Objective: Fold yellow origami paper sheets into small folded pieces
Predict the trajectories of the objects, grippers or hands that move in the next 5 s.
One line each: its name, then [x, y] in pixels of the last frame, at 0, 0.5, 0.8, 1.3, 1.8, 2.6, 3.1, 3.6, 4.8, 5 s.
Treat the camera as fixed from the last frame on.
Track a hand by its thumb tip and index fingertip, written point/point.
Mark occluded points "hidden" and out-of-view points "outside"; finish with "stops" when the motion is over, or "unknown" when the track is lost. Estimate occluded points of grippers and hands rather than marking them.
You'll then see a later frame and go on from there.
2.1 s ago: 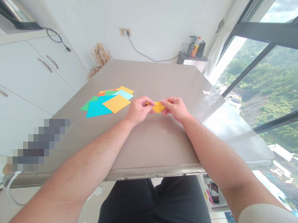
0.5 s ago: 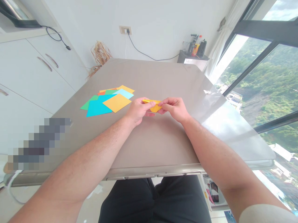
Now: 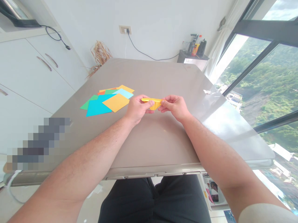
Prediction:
folded yellow origami paper: [156, 104] [156, 104] [156, 107] [159, 109] [158, 110] [159, 109] [158, 110] [158, 111] [152, 105] [150, 104]
left hand: [156, 102]/[151, 102] [158, 104]/[155, 104] [158, 104]/[156, 104] [158, 105]/[157, 105] [156, 105]/[156, 107] [158, 105]/[157, 107] [157, 103]/[155, 106] [156, 101]/[155, 107] [156, 101]/[153, 103] [153, 100]/[150, 102]
right hand: [158, 102]/[162, 103] [159, 102]/[163, 106] [159, 105]/[160, 107] [156, 106]/[160, 108] [156, 107]/[159, 108] [157, 106]/[161, 108] [155, 107]/[160, 109] [156, 107]/[161, 109] [158, 107]/[161, 111] [156, 105]/[162, 109]

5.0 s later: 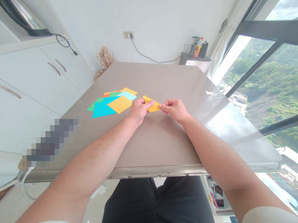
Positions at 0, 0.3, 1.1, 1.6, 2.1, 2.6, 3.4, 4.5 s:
folded yellow origami paper: [153, 106] [154, 105] [157, 110] [157, 108] [153, 102] [158, 105] [159, 108] [160, 108]
left hand: [156, 102]/[153, 104] [156, 102]/[153, 104] [156, 101]/[155, 106] [158, 103]/[155, 106] [151, 99]/[148, 104] [156, 103]/[152, 96] [157, 105]/[155, 103] [155, 105]/[154, 103]
right hand: [159, 107]/[165, 111] [160, 107]/[163, 112] [160, 109]/[163, 111] [160, 108]/[164, 110] [163, 102]/[163, 106] [162, 104]/[161, 105] [162, 105]/[159, 104] [165, 106]/[162, 104]

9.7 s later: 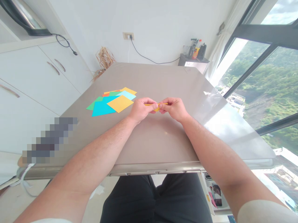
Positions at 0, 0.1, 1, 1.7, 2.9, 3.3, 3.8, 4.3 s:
folded yellow origami paper: [157, 107] [157, 107] [158, 108] [158, 109] [156, 106] [153, 104] [154, 97] [155, 101]
left hand: [161, 105]/[157, 106] [160, 106]/[157, 106] [160, 106]/[157, 107] [158, 104]/[156, 106] [152, 100]/[149, 102] [150, 97]/[147, 99] [154, 97]/[153, 98] [159, 104]/[157, 98]
right hand: [157, 105]/[159, 107] [157, 106]/[159, 107] [160, 105]/[161, 108] [160, 107]/[162, 109] [161, 105]/[162, 108] [161, 106]/[162, 109] [163, 104]/[163, 108] [156, 108]/[158, 110]

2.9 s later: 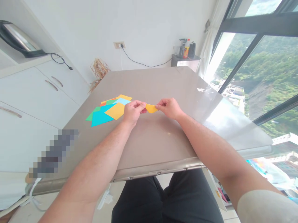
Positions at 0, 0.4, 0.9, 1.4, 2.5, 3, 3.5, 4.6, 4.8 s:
folded yellow origami paper: [151, 108] [148, 107] [148, 100] [150, 104] [155, 107] stops
left hand: [147, 103]/[145, 105] [144, 101]/[142, 103] [148, 100]/[147, 101] [154, 107]/[151, 101] [154, 107]/[155, 103] [150, 106]/[151, 102] [151, 105]/[152, 103] [153, 107]/[151, 106] [153, 107]/[151, 106]
right hand: [156, 107]/[158, 109] [156, 108]/[158, 111] [158, 106]/[158, 109] [152, 110]/[153, 112] [157, 107]/[156, 107] stops

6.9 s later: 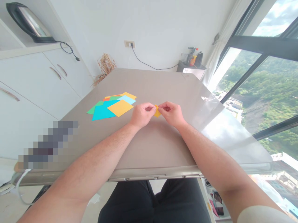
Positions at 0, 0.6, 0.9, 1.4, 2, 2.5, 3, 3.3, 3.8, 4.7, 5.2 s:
left hand: [157, 108]/[157, 110] [158, 109]/[155, 105] [158, 108]/[156, 107] [158, 109]/[156, 107] [158, 108]/[156, 107] [157, 108]/[156, 108] [157, 108]/[156, 107] [158, 108]/[156, 108] [157, 108]/[156, 108] [157, 108]/[155, 110] [153, 104]/[152, 106]

